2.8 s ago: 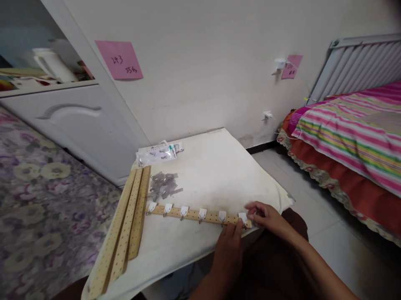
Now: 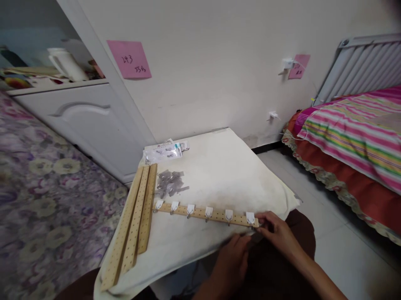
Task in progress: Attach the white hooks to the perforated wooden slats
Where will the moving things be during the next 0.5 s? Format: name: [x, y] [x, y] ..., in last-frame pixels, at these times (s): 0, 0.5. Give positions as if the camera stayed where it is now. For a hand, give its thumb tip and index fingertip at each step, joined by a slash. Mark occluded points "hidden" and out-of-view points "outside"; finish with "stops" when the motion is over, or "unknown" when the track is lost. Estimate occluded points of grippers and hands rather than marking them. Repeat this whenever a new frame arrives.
left hand: [244, 256]/[253, 241] [243, 267]/[253, 260]

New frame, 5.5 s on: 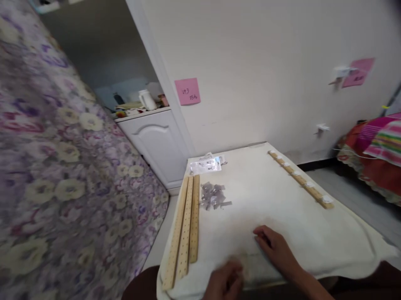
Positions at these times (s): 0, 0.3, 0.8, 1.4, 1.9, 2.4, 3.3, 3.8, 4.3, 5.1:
perforated wooden slat: [195, 217] [195, 217] [195, 217] [196, 219] [220, 228] [254, 233] stops
translucent adhesive hook: [227, 203] [227, 203] [227, 203] [227, 203] [227, 203] [227, 203] [227, 203] [227, 203] [221, 211] [208, 229]
right hand: [257, 237]/[255, 236] [256, 240]/[254, 238] [256, 242]/[255, 238] [194, 246]/[195, 239] [250, 253]/[241, 244] [295, 249]/[287, 233] [304, 238]/[297, 227] [239, 208]/[234, 205] [227, 209]/[225, 212] [210, 222]/[204, 223]

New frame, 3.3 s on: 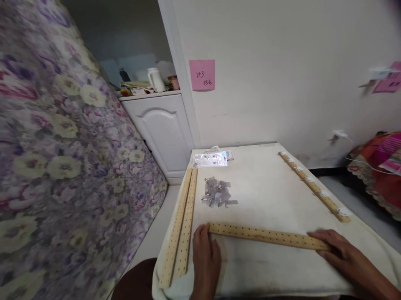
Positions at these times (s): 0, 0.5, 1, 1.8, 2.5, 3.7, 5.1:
translucent adhesive hook: [232, 203] [232, 203] [228, 210] [211, 227] stops
left hand: [212, 242]/[209, 226] [211, 243]/[209, 227] [209, 242]/[208, 227] [208, 242]/[203, 230] [209, 251]/[210, 235] [209, 254]/[211, 233] [210, 253]/[213, 233]
right hand: [318, 251]/[309, 237] [248, 209]/[243, 206] [235, 208]/[231, 211] [214, 220]/[208, 220] [214, 219]/[209, 219] [213, 221]/[209, 217] [213, 225]/[209, 216]

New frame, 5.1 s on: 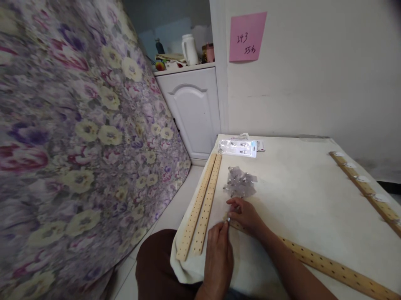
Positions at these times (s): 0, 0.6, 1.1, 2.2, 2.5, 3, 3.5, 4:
perforated wooden slat: [305, 255] [305, 255] [308, 258] [280, 249] stops
translucent adhesive hook: [228, 217] [228, 215] [228, 218] [222, 203] stops
translucent adhesive hook: hidden hidden hidden hidden [247, 197] [246, 196] [258, 220] [246, 246]
left hand: [225, 241]/[230, 223] [225, 240]/[228, 223] [225, 241]/[230, 236] [227, 242]/[232, 238] [227, 242]/[233, 239] [227, 242]/[233, 240] [241, 245]/[242, 233] [246, 250]/[244, 237]
right hand: [231, 215]/[228, 204] [232, 210]/[229, 203] [269, 230]/[266, 224] [275, 252]/[273, 245] [267, 222]/[264, 219] [249, 198]/[246, 198] [259, 220]/[259, 223] [258, 250]/[249, 241]

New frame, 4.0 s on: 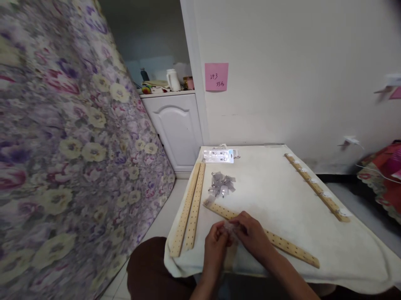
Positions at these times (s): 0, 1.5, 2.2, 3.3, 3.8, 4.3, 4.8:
translucent adhesive hook: [229, 228] [218, 208] stops
left hand: [229, 230]/[228, 224] [214, 229]/[217, 217] [214, 232]/[217, 216] stops
right hand: [238, 229]/[231, 224] [224, 204]/[220, 203] [223, 204]/[219, 203] [225, 203]/[219, 202] [224, 203]/[219, 202] [224, 203]/[219, 202] [221, 205]/[219, 202]

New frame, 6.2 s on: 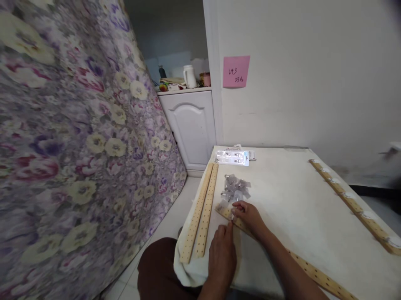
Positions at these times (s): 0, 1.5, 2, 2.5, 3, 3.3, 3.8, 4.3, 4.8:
translucent adhesive hook: hidden [248, 200] [245, 234] [248, 239] [253, 237] [252, 232] [249, 223] stops
left hand: [227, 242]/[232, 222] [228, 240]/[235, 234] [242, 236]/[247, 242] [246, 239]/[248, 250] [247, 240]/[249, 249] [245, 237]/[249, 246] [242, 239]/[246, 236] [244, 246]/[250, 236] [245, 249]/[251, 235]
right hand: [234, 210]/[233, 206] [248, 205]/[248, 209] [251, 236]/[251, 240] [251, 245]/[251, 251] [259, 231]/[257, 229] [258, 226]/[256, 226] [255, 219]/[253, 219] stops

